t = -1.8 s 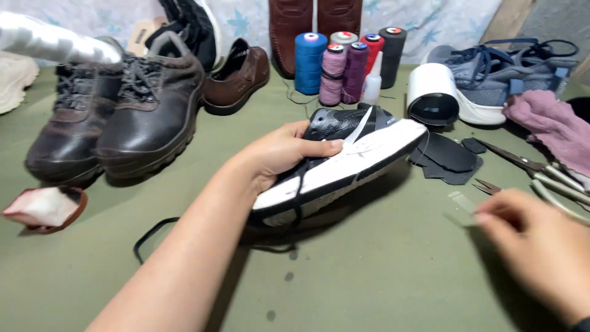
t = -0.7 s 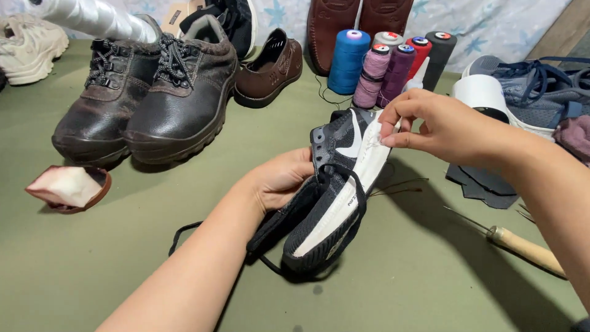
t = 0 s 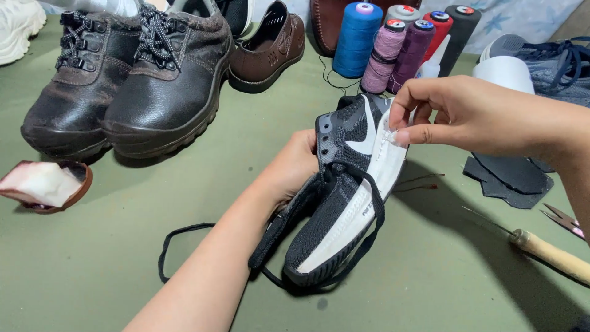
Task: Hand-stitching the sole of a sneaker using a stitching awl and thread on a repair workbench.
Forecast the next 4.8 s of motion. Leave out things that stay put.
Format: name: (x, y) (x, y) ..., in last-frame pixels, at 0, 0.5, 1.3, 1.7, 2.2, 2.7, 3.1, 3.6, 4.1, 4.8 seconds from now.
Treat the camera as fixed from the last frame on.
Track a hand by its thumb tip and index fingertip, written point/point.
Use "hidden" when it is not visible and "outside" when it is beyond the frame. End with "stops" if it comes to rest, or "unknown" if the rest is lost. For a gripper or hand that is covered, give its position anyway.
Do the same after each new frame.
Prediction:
black sneaker with white sole: (341, 189) (341, 191) (339, 192) (339, 192) (338, 193) (337, 192) (337, 188) (350, 193) (354, 168) (357, 239)
wooden-handled stitching awl: (535, 246) (535, 246) (535, 246) (535, 246) (535, 246) (535, 246) (535, 246) (535, 246) (536, 254) (547, 267)
left hand: (351, 165)/(356, 151) (339, 165)/(334, 165) (347, 162)/(351, 146) (352, 172)/(357, 156) (352, 169)/(356, 158) (349, 165)/(352, 159) (339, 156)/(341, 154) (300, 141)/(277, 151) (294, 226)/(321, 176) (324, 245)/(327, 192)
right hand: (398, 136)/(396, 134) (391, 134)/(390, 140) (389, 120)/(396, 135) (387, 124)/(394, 136) (384, 125)/(394, 137) (384, 122)/(394, 135) (395, 120)/(398, 129) (525, 115)/(525, 106) (539, 274)/(534, 243) (550, 297)/(554, 250)

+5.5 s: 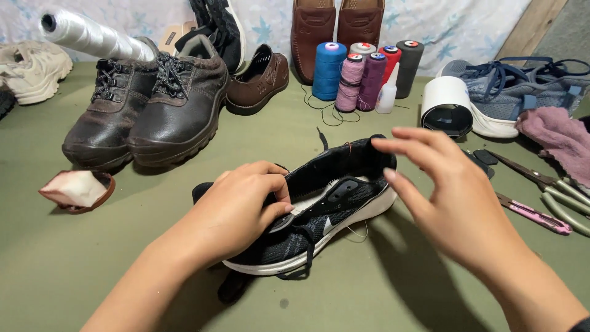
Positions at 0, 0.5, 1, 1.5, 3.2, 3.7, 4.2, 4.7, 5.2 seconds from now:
black sneaker with white sole: (312, 210) (311, 206) (312, 207) (316, 202) (320, 225) (321, 216) (340, 171) (338, 163) (341, 163)
reddish-brown thread: (350, 148) (350, 148) (345, 143) (401, 131) (395, 149) (395, 149) hidden hidden hidden
left hand: (289, 206)/(281, 212) (296, 216)/(294, 220) (292, 214)/(291, 218) (297, 213)/(295, 218) (380, 31)/(367, 55) (306, 282)/(295, 206) (321, 164)/(298, 147) (355, 134)/(323, 109) (367, 137)/(335, 110)
right hand: (386, 176)/(371, 147) (367, 119)/(372, 118) (336, 126)/(337, 141) (454, 32)/(461, 39) (457, 67)/(454, 72) (397, 251)/(404, 167) (387, 152)/(400, 147) (378, 141)/(389, 141) (377, 138)/(387, 142)

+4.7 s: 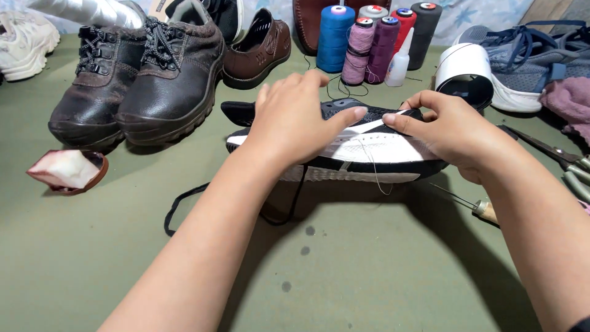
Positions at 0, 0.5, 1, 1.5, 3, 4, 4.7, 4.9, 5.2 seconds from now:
wooden-handled stitching awl: (487, 212) (487, 212) (487, 212) (487, 212) (482, 203) (433, 187) (386, 158) (386, 147) (387, 157)
left hand: (361, 111)/(326, 82) (374, 114)/(339, 85) (275, 130)/(280, 94) (243, 113)/(228, 120) (369, 121)/(348, 121) (368, 122)/(358, 127) (370, 116)/(353, 119) (373, 116)/(356, 114) (376, 121)/(363, 114)
right hand: (386, 118)/(398, 119) (386, 115)/(396, 119) (387, 117)/(395, 120) (386, 118)/(395, 124) (478, 222)/(476, 184) (433, 200)/(437, 180) (394, 159)/(424, 172) (390, 155)/(413, 161) (396, 170)/(400, 179)

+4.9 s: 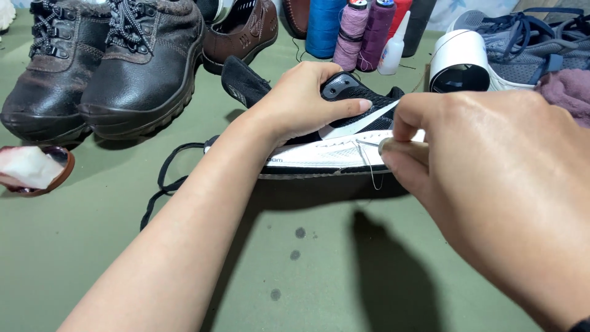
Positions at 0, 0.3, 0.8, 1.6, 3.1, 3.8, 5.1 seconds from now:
black sneaker with white sole: (330, 131) (330, 134) (332, 136) (336, 180) (324, 163) (324, 162) (303, 169)
wooden-handled stitching awl: (398, 150) (397, 163) (380, 159) (385, 251) (403, 200) (395, 208) (365, 216)
left hand: (372, 106)/(353, 104) (375, 112)/(360, 103) (375, 110)/(350, 77) (382, 188)/(363, 162) (312, 202)/(314, 210) (324, 198)/(315, 201) (332, 250)/(342, 216)
right hand: (391, 151)/(415, 157) (397, 166)/(400, 176) (386, 155)/(398, 170) (374, 255)/(376, 232) (379, 207)/(360, 204) (375, 225)/(366, 206) (353, 222)/(357, 206)

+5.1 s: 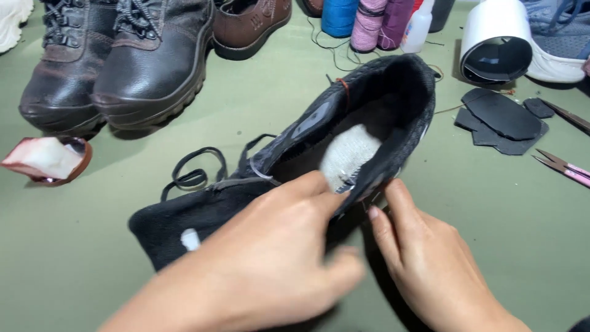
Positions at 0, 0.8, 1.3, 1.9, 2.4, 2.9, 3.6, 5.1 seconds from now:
black sneaker with white sole: (318, 161) (338, 159) (347, 136) (339, 131) (343, 137) (351, 137) (351, 134) (347, 131)
wooden-handled stitching awl: (385, 210) (418, 203) (422, 178) (439, 180) (526, 170) (534, 151) (496, 149) (486, 143)
white stitching thread: hidden (376, 192) (393, 169) (388, 159) (391, 172) (391, 172) (388, 165) (388, 162)
left hand: (349, 252)/(361, 212) (365, 156)/(349, 154) (378, 135)/(346, 129) (377, 122)/(354, 119) (381, 124)/(368, 123) (381, 135)/(363, 131) (377, 126)/(357, 120) (378, 126)/(351, 125)
right hand: (372, 217)/(377, 200) (417, 208)/(384, 168) (429, 194)/(412, 153) (436, 199)/(421, 153) (484, 171)/(474, 142) (505, 156)/(488, 140) (469, 158)/(455, 143) (461, 155)/(450, 136)

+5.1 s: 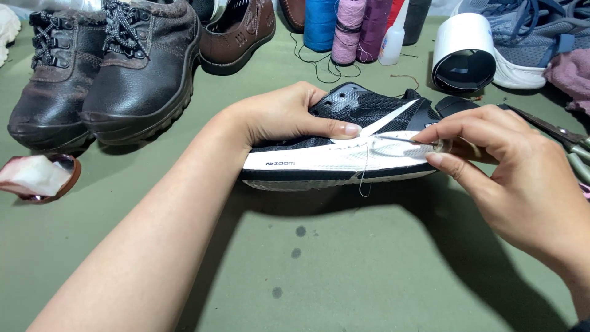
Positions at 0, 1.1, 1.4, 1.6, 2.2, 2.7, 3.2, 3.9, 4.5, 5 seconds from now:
wooden-handled stitching awl: (452, 147) (450, 188) (449, 200) (450, 204) (456, 191) (479, 172) (461, 183) (406, 239) (396, 246) (412, 241)
white stitching thread: (365, 168) (373, 178) (371, 180) (371, 179) (372, 178) (372, 178) (371, 178) (372, 176) (373, 177) (387, 164)
left hand: (355, 134)/(331, 134) (358, 142)/(333, 140) (358, 142)/(341, 142) (358, 143)/(339, 142) (359, 142)/(339, 143) (359, 144)/(329, 141) (358, 144)/(339, 145) stops
right hand: (431, 159)/(421, 142) (434, 191)/(427, 183) (426, 199)/(420, 188) (426, 201)/(423, 192) (454, 194)/(434, 186) (472, 171)/(457, 168) (439, 186)/(426, 179) (384, 213)/(387, 199) (388, 211)/(397, 196) (402, 205)/(418, 193)

